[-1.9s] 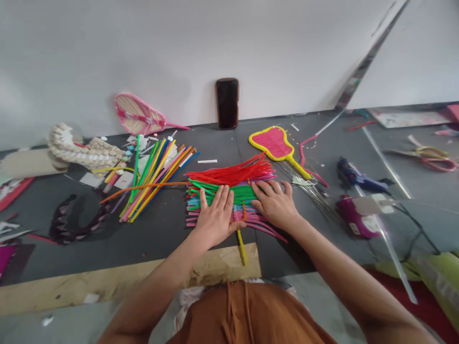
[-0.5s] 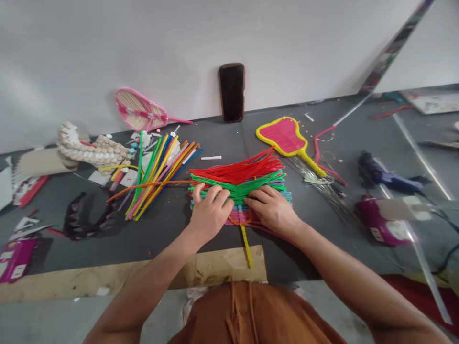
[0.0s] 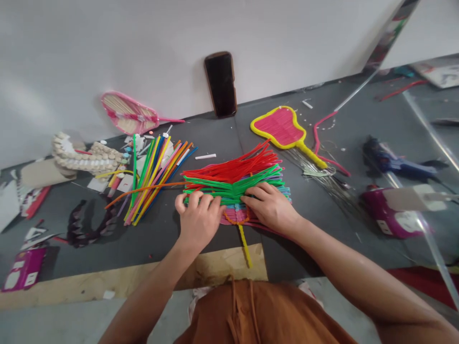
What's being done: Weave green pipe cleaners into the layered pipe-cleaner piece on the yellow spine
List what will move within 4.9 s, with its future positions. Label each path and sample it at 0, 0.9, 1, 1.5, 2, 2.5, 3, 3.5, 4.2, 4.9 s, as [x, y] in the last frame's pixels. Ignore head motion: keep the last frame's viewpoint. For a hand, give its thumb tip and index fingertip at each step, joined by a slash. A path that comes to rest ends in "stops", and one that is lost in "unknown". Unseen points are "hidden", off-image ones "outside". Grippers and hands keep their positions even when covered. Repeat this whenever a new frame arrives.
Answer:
left hand: [222, 203]/[220, 201] [218, 208]/[230, 195] [225, 207]/[232, 191] [230, 198]/[219, 174] [227, 195]/[219, 173] [217, 202]/[220, 202] [213, 204]/[216, 205] [213, 204]/[216, 203] [211, 207]/[217, 200] [225, 222]/[223, 197]
right hand: [248, 203]/[240, 200] [252, 198]/[246, 196] [248, 198]/[239, 189] [237, 195]/[242, 167] [242, 191]/[244, 167] [243, 190]/[238, 176] [228, 198]/[231, 198] [229, 194]/[232, 196] [226, 197]/[229, 196] [239, 199]/[239, 200]

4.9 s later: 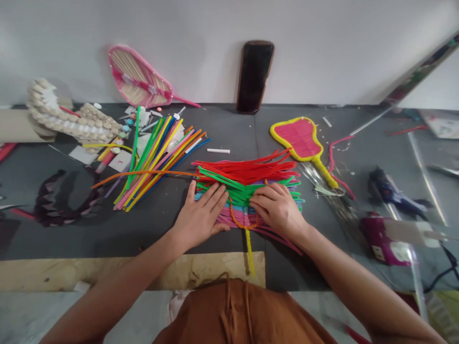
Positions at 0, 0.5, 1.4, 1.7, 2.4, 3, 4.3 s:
left hand: [230, 223]/[232, 196] [233, 212]/[242, 203] [237, 196]/[239, 200] [239, 196]/[237, 201] [243, 199]/[240, 205] [244, 207]/[247, 205] [249, 240]/[249, 206]
right hand: [250, 202]/[248, 202] [253, 202]/[247, 199] [248, 226]/[248, 229] [245, 228]/[245, 230] [246, 225]/[248, 232] [247, 224]/[248, 231] [264, 193]/[263, 198]

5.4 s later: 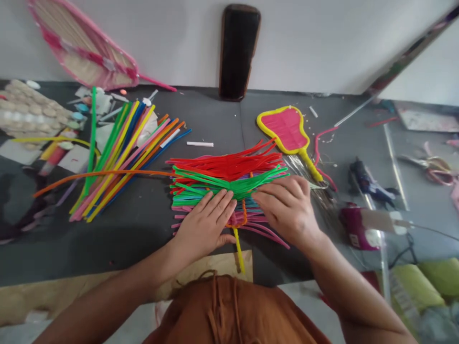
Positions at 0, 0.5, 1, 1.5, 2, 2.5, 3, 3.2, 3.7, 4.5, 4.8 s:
left hand: [237, 240]/[235, 202] [238, 239]/[236, 202] [239, 239]/[236, 201] [243, 234]/[241, 198] [244, 226]/[238, 189] [245, 226]/[238, 188] [245, 225]/[237, 187] [245, 225]/[237, 187] [244, 226]/[237, 188] [244, 223]/[237, 187] [236, 218]/[236, 188]
right hand: [261, 197]/[255, 196] [252, 186]/[253, 190] [287, 171]/[285, 175] [250, 182]/[247, 183] [245, 179]/[248, 179] [286, 151]/[283, 155] [241, 175]/[241, 177] [241, 177]/[245, 178] [242, 176]/[246, 175] [291, 178]/[275, 161] [219, 224]/[221, 188]

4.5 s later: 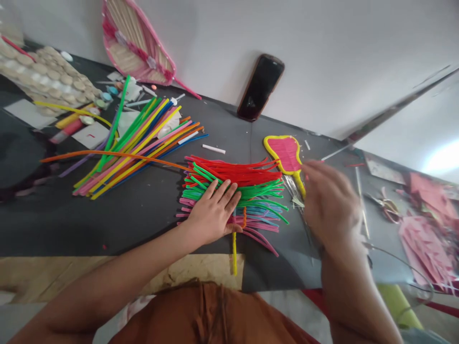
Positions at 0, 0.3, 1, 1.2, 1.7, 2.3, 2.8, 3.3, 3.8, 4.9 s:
green pipe cleaner: [116, 119] [116, 119] [116, 119] [116, 119] [116, 119] [116, 119] [116, 119] [110, 118] outside [249, 261]
left hand: [242, 226]/[240, 193] [235, 222]/[238, 194] [221, 208]/[217, 178] [212, 203]/[207, 174] [227, 205]/[223, 206] [217, 199]/[214, 200] [105, 196]/[107, 181] [111, 140]/[107, 150] outside [231, 262]/[230, 258]
right hand: [295, 188]/[284, 173] [220, 223]/[227, 190] [240, 206]/[250, 181] [241, 205]/[250, 181] [252, 202]/[249, 188] [237, 219]/[236, 221] [285, 212]/[287, 210] [313, 213]/[300, 208] [311, 212]/[298, 204] [261, 266]/[252, 259]

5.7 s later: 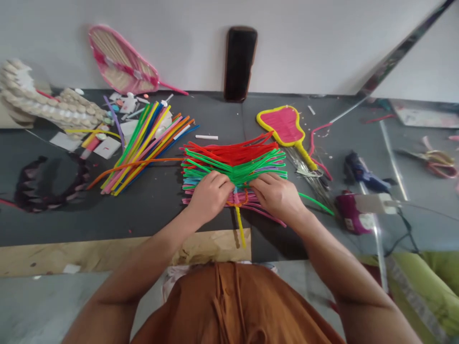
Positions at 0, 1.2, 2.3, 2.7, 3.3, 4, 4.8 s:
layered multicolour pipe-cleaner piece with yellow spine: [235, 177] [234, 176] [234, 176] [234, 176] [235, 174] [236, 184] [238, 190]
green pipe cleaner: [276, 187] [267, 185] hidden hidden [267, 194] [262, 202] [255, 201]
left hand: [233, 189]/[232, 190] [231, 187]/[231, 192] [228, 186]/[227, 192] [228, 187]/[228, 192] [228, 230]/[234, 216] [234, 201]/[228, 205] [240, 207]/[232, 199]
right hand: [252, 186]/[250, 188] [248, 185]/[248, 188] [245, 188]/[249, 191] [246, 188]/[248, 192] [246, 185]/[244, 190] [253, 198]/[247, 202] [253, 201]/[254, 207]

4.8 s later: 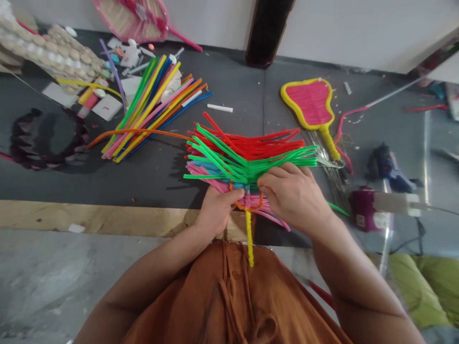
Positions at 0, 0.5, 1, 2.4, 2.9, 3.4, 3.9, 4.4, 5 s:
green pipe cleaner: [265, 184] [263, 185] [260, 185] [256, 190] [257, 189] [262, 187] [247, 192] [233, 190] [248, 190]
left hand: [251, 190]/[242, 179] [249, 188]/[241, 178] [248, 189]/[240, 180] [247, 193]/[242, 183] [246, 193]/[243, 183] [248, 197]/[239, 183] [249, 196]/[242, 190] [204, 198]/[201, 196] [221, 202]/[236, 198]
right hand: [264, 184]/[263, 191] [260, 187]/[258, 192] [258, 187]/[257, 192] [253, 190]/[255, 195] [253, 188]/[255, 194] [240, 187]/[241, 191] [191, 164]/[188, 165] [297, 214]/[289, 211] [269, 200]/[262, 191]

